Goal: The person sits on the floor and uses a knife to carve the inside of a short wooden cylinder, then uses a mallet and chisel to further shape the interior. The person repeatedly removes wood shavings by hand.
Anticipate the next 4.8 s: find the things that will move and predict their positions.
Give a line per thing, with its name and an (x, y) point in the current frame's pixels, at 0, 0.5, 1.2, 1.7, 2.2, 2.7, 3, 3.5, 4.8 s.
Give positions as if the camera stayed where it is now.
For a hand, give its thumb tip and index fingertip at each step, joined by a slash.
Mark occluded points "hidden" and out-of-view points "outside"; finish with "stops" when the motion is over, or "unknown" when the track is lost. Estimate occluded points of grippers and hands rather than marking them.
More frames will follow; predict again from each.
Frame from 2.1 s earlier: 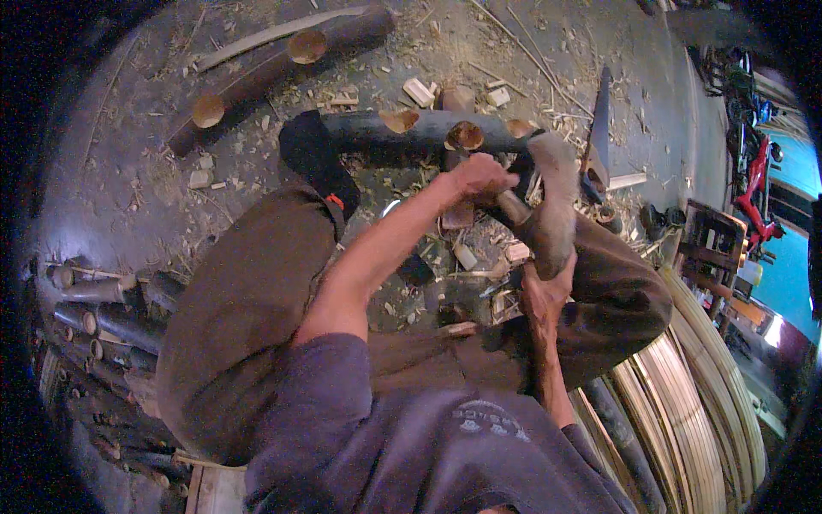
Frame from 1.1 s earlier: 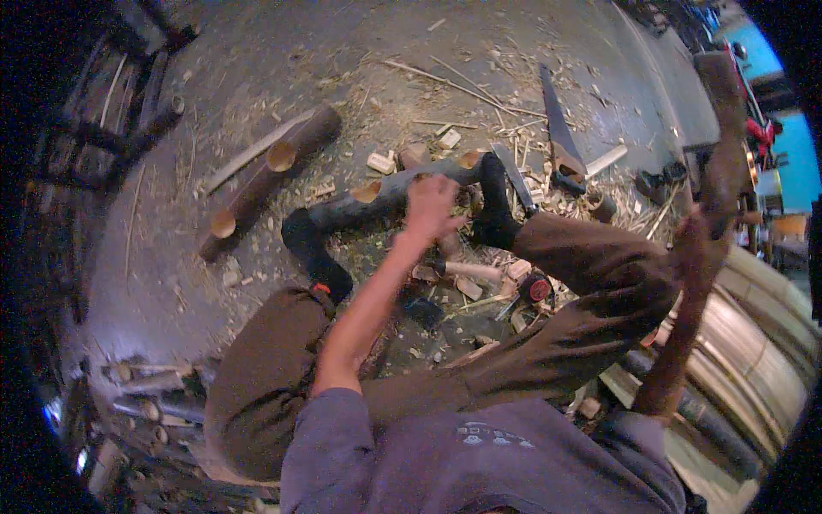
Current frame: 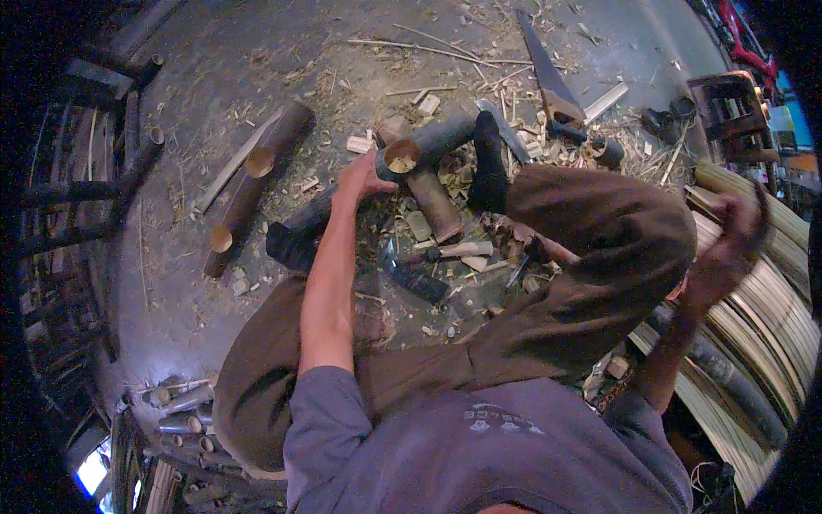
curved carving knife with black handle: (416, 280) (416, 280) (419, 191) (412, 180) (407, 171) (435, 182) (440, 171) (446, 164) (440, 175)
left hand: (395, 187)/(377, 149) (405, 188)/(384, 151) (405, 175)/(394, 153) (401, 167)/(386, 150) (405, 155)/(381, 153) (432, 151)/(385, 147) (429, 149)/(389, 150) (400, 189)/(380, 147) (400, 191)/(379, 147)
right hand: (703, 197)/(712, 178) (432, 295)/(411, 269) (418, 188)/(415, 193) (406, 189)/(413, 190) (399, 178)/(407, 181) (430, 167)/(432, 181) (435, 162)/(446, 183) (438, 166)/(447, 162) (435, 188)/(453, 177)

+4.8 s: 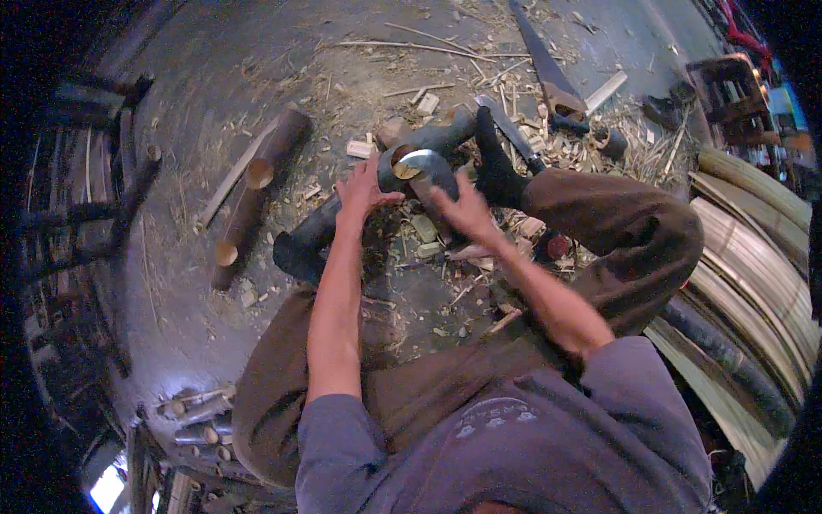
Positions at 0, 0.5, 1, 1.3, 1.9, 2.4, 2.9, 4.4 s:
dark bamboo cylinder with carved holes: (385, 177) (383, 184) (384, 187) (389, 174) (329, 54) (281, 112) (341, 179) (375, 181)
curved carving knife with black handle: (439, 177) (437, 146) (429, 151) (447, 191) (446, 292) stops
left hand: (400, 195)/(375, 151) (397, 196)/(380, 154) (400, 203)/(383, 158) (400, 196)/(379, 152) (350, 90)/(303, 61) (196, 180)/(239, 88) (307, 184)/(325, 179) (395, 191)/(378, 156)
right hand: (435, 191)/(453, 178) (448, 151)/(447, 128) (439, 159)/(436, 137) (457, 202)/(461, 179) (427, 250)/(432, 237) (497, 91)/(478, 73) (460, 197)/(469, 186) (446, 224)/(457, 185)

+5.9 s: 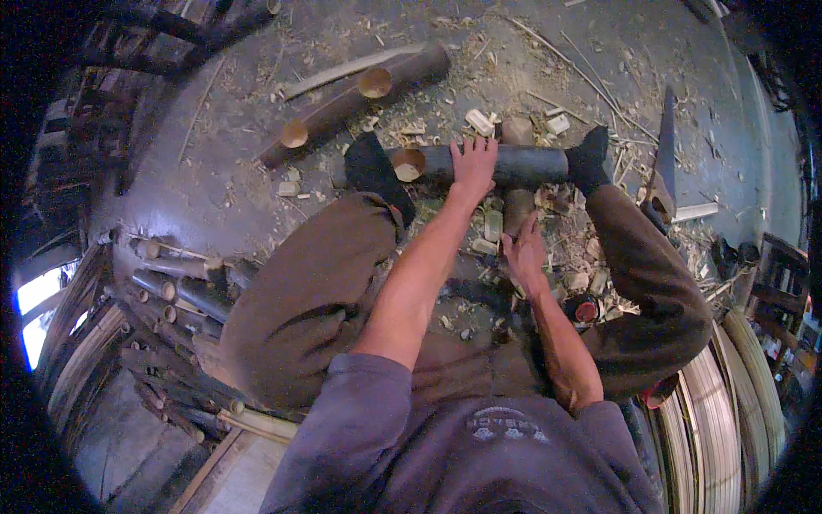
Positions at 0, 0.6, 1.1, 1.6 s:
dark bamboo cylinder with carved holes: (462, 164) (465, 156) (490, 148) (490, 148)
curved carving knife with black handle: (475, 292) (468, 287) (534, 293) (483, 167)
left hand: (488, 181)/(489, 143) (503, 176)/(500, 141) (583, 279)/(575, 293) (491, 131)/(492, 142)
right hand: (506, 240)/(537, 213) (484, 303)/(494, 279) (553, 318)/(553, 278) (680, 336)/(678, 332)

